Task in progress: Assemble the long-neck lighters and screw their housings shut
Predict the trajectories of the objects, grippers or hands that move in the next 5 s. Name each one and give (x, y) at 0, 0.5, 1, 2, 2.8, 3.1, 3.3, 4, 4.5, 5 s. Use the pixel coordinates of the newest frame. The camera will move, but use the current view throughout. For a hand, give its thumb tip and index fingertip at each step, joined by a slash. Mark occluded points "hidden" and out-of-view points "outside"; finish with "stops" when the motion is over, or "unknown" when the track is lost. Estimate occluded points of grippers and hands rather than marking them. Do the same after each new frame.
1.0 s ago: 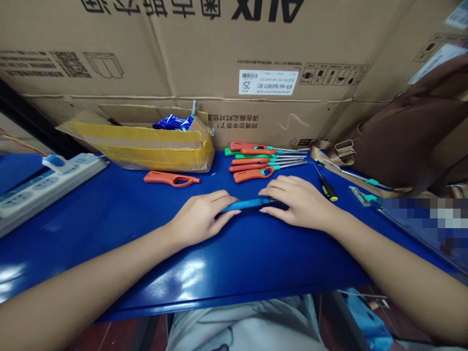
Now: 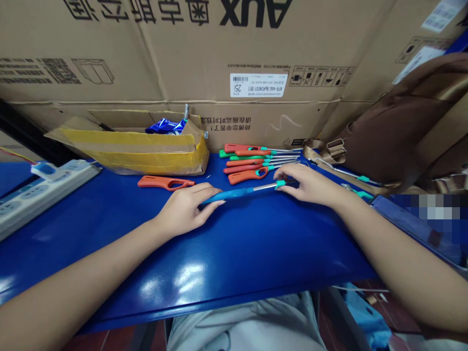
blue long-neck lighter: (235, 193) (237, 195) (236, 195) (242, 206) (242, 208) (245, 204) (252, 202) (254, 204) (256, 205) (259, 206)
black and yellow screwdriver: (318, 183) (318, 183) (318, 183) (318, 183) (318, 183) (318, 183) (318, 183) (316, 179) (315, 177) (296, 156)
left hand: (222, 202)/(225, 197) (222, 204)/(225, 198) (223, 203)/(226, 199) (235, 215)/(231, 217) (234, 217)/(234, 217) (232, 213)/(236, 203) (231, 210)/(234, 201) (229, 214)/(233, 203) (231, 213)/(234, 204) (234, 216)/(239, 204)
right hand: (277, 189)/(273, 182) (276, 190)/(272, 184) (271, 191)/(269, 188) (263, 205)/(258, 204) (260, 206)/(257, 208) (261, 204)/(262, 204) (272, 200)/(276, 198) (285, 186)/(289, 183) (306, 185)/(313, 185) (293, 158)/(290, 156)

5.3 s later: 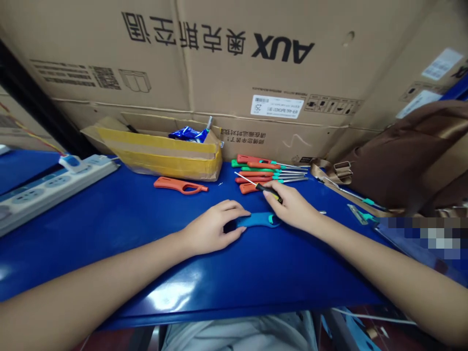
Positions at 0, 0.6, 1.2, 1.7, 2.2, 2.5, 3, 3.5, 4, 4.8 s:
black and yellow screwdriver: (266, 190) (242, 193) (246, 189) (244, 190) (256, 184) (266, 187) (280, 184) (282, 183) (283, 185) (282, 190)
left hand: (245, 228)/(254, 217) (245, 233)/(251, 220) (245, 232)/(252, 219) (245, 232)/(252, 219) (239, 215)/(243, 206) (232, 193)/(236, 176) (242, 188)/(249, 176) (230, 188)/(241, 182) (221, 199)/(228, 193) (223, 190)/(226, 186)
right hand: (265, 192)/(261, 191) (247, 195)/(244, 194) (251, 190)/(247, 189) (249, 191)/(245, 192) (259, 184)/(258, 185) (268, 185)/(271, 190) (277, 182)/(279, 187) (278, 182)/(280, 187) (277, 183)/(277, 190) (274, 188)/(276, 194)

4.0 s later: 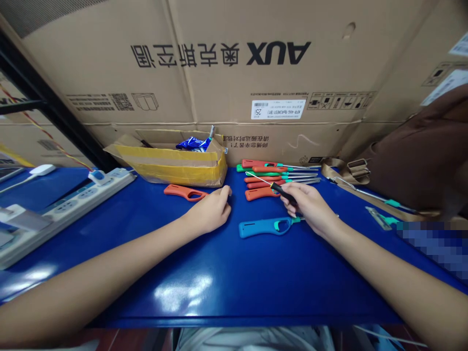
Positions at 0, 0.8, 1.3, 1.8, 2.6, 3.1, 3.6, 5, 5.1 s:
black and yellow screwdriver: (281, 191) (279, 196) (273, 201) (298, 180) (301, 211) (298, 210) (298, 211) (291, 215) (290, 214)
tiny metal screw: hidden (227, 191) (242, 196) (250, 216) (261, 239) (260, 239) (260, 239) (257, 235) (248, 236)
left hand: (226, 205)/(233, 198) (227, 196)/(230, 191) (240, 199)/(240, 193) (250, 219)/(251, 218) (262, 244)/(267, 242) (262, 244)/(267, 243) (261, 245)/(266, 245) (261, 239)/(261, 241) (264, 245)/(264, 236)
right hand: (280, 187)/(281, 194) (277, 193)/(280, 199) (273, 198)/(275, 205) (298, 173)/(297, 175) (300, 194)/(304, 198) (296, 196)/(300, 198) (295, 197)/(300, 199) (289, 206)/(292, 205) (289, 202)/(294, 202)

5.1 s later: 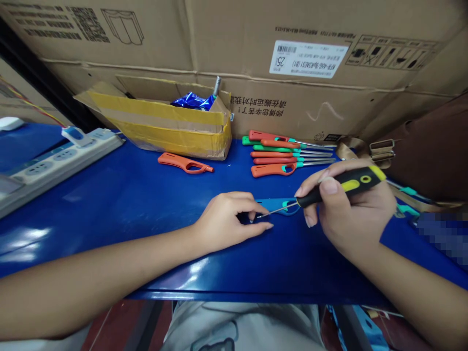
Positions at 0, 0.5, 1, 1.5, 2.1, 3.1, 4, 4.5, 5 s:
black and yellow screwdriver: (319, 194) (308, 152) (300, 157) (292, 171) (291, 174) (285, 177) (280, 177) (280, 179) (286, 180)
tiny metal screw: (260, 216) (266, 205) (266, 213) (252, 213) stops
left hand: (272, 226)/(271, 216) (254, 199)/(236, 211) (252, 216)/(259, 197) (259, 223)/(265, 205) stops
right hand: (322, 179)/(326, 180) (298, 127)/(307, 135) (285, 148)/(306, 123) (270, 176)/(303, 137) (267, 185)/(298, 142) (279, 184)/(290, 141) (280, 187)/(293, 140) (285, 185)/(296, 142) (283, 179)/(294, 143)

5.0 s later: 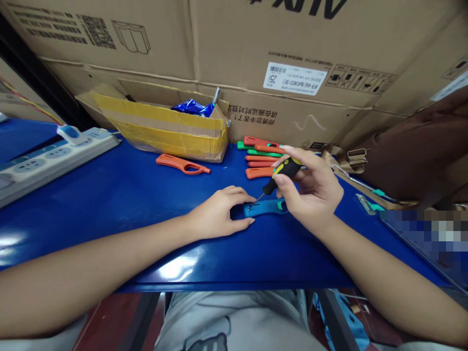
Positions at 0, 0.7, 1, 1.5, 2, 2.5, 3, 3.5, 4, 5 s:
right hand: (275, 178)/(284, 147) (272, 181)/(272, 140) (265, 185)/(274, 150) (275, 183)/(270, 144) (271, 184)/(268, 152) (268, 188)/(274, 152) (279, 186)/(272, 153) (279, 182)/(271, 153) (270, 187)/(274, 161) (282, 188)/(272, 157)

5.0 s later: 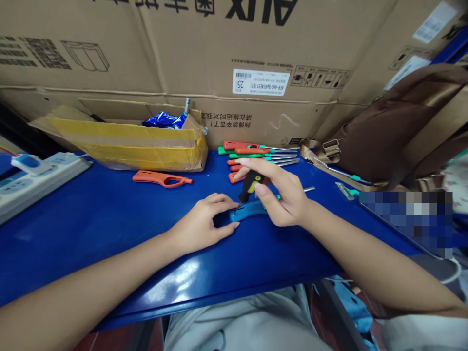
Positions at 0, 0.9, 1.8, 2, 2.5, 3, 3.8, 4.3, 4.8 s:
right hand: (256, 191)/(239, 164) (247, 188)/(239, 163) (244, 192)/(240, 171) (249, 187)/(235, 158) (248, 184)/(235, 159) (240, 197)/(238, 175) (237, 202)/(228, 177) (240, 198)/(239, 173) (244, 200)/(230, 176)

